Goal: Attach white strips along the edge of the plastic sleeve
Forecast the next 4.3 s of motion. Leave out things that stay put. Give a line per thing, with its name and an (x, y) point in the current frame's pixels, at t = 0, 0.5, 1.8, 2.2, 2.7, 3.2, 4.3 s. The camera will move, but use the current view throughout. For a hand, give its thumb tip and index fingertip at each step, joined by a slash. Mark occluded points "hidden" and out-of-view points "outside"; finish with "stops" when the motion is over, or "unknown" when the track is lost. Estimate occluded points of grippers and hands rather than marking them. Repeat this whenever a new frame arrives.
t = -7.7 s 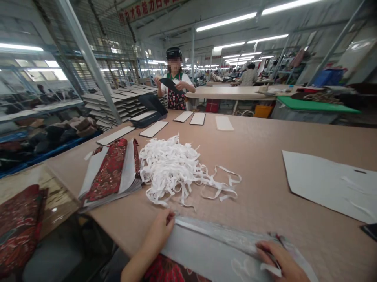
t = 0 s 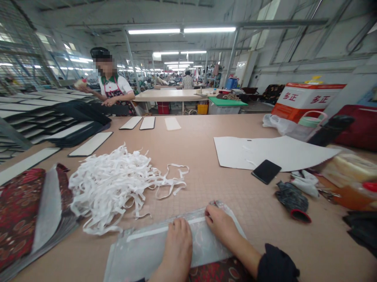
translucent sleeve with red floral fabric: (177, 251) (186, 246) (182, 258) (190, 248) (187, 241) (191, 236) (188, 235)
white strip: (166, 229) (174, 225) (183, 228) (184, 224) (175, 224) stops
left hand: (185, 233)/(189, 223) (197, 232)/(198, 225) (136, 260)/(144, 243) (144, 238)/(152, 234) (217, 215)/(219, 209) (220, 211)/(221, 212) (217, 215)/(222, 210)
right hand: (210, 216)/(206, 218) (228, 212)/(225, 213) (234, 233)/(222, 223) (233, 219)/(230, 220) (232, 215)/(230, 213) (228, 210)/(224, 202) (225, 206)/(222, 204)

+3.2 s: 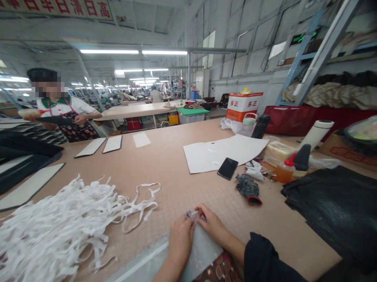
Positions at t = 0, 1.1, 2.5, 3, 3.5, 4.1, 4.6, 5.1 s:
translucent sleeve with red floral fabric: (165, 268) (163, 267) hidden hidden (165, 274) outside (173, 275) outside

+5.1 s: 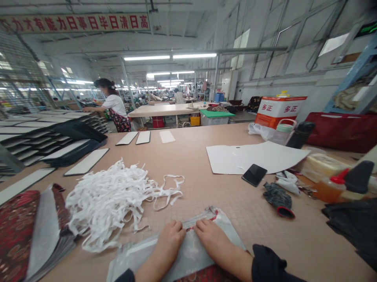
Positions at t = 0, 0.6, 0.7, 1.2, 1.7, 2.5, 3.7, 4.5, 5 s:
translucent sleeve with red floral fabric: (184, 255) (175, 258) (174, 259) (173, 261) (168, 266) (172, 267) (172, 267) (169, 273) (166, 273)
left hand: (183, 234)/(185, 238) (169, 238)/(173, 237) (170, 237)/(174, 238) (153, 245)/(157, 243) (150, 247)/(156, 242) (150, 252)/(147, 255) (128, 272)/(131, 272) (117, 281)/(126, 268) (119, 277)/(129, 264)
right hand: (201, 232)/(196, 232) (189, 230)/(186, 234) (181, 232)/(181, 236) (194, 231)/(192, 237) (170, 237)/(169, 238) (186, 244)/(182, 245) (135, 270)/(133, 269) (141, 259)/(136, 259) (134, 251)/(127, 258)

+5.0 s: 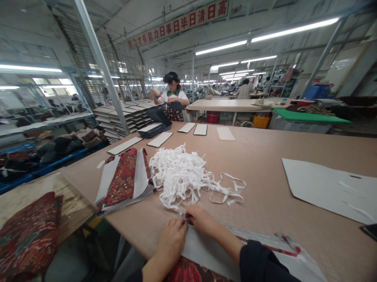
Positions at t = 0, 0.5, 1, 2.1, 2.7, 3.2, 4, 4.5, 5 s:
translucent sleeve with red floral fabric: (221, 257) (222, 258) (222, 256) (236, 256) (243, 259) (240, 257) (239, 250) stops
white strip: hidden hidden hidden hidden hidden hidden (219, 199) (251, 190) (311, 209)
left hand: (182, 230)/(189, 226) (185, 233)/(191, 225) (187, 229)/(190, 228) outside (237, 243)/(236, 242) (197, 231)/(197, 230) (192, 210)/(196, 210) (195, 190)/(201, 183) (198, 188)/(202, 181)
right hand: (193, 219)/(188, 221) (190, 216)/(186, 219) (191, 214)/(188, 214) (264, 253)/(255, 247) (257, 251)/(251, 250) (306, 272)/(291, 262) (232, 204)/(226, 203) (274, 190)/(273, 192) (313, 181)/(310, 182)

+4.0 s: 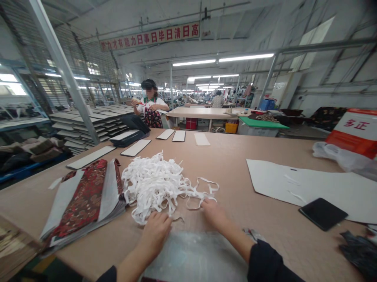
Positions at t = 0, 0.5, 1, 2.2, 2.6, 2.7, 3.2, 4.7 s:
white strip: (194, 207) (223, 193) (265, 203) hidden (205, 219) (210, 228) (204, 242) (205, 239)
left hand: (167, 224)/(171, 224) (172, 201)/(178, 192) (173, 198)/(178, 190) unknown
right hand: (206, 210)/(201, 210) (239, 190)/(239, 193) (264, 180)/(263, 180) unknown

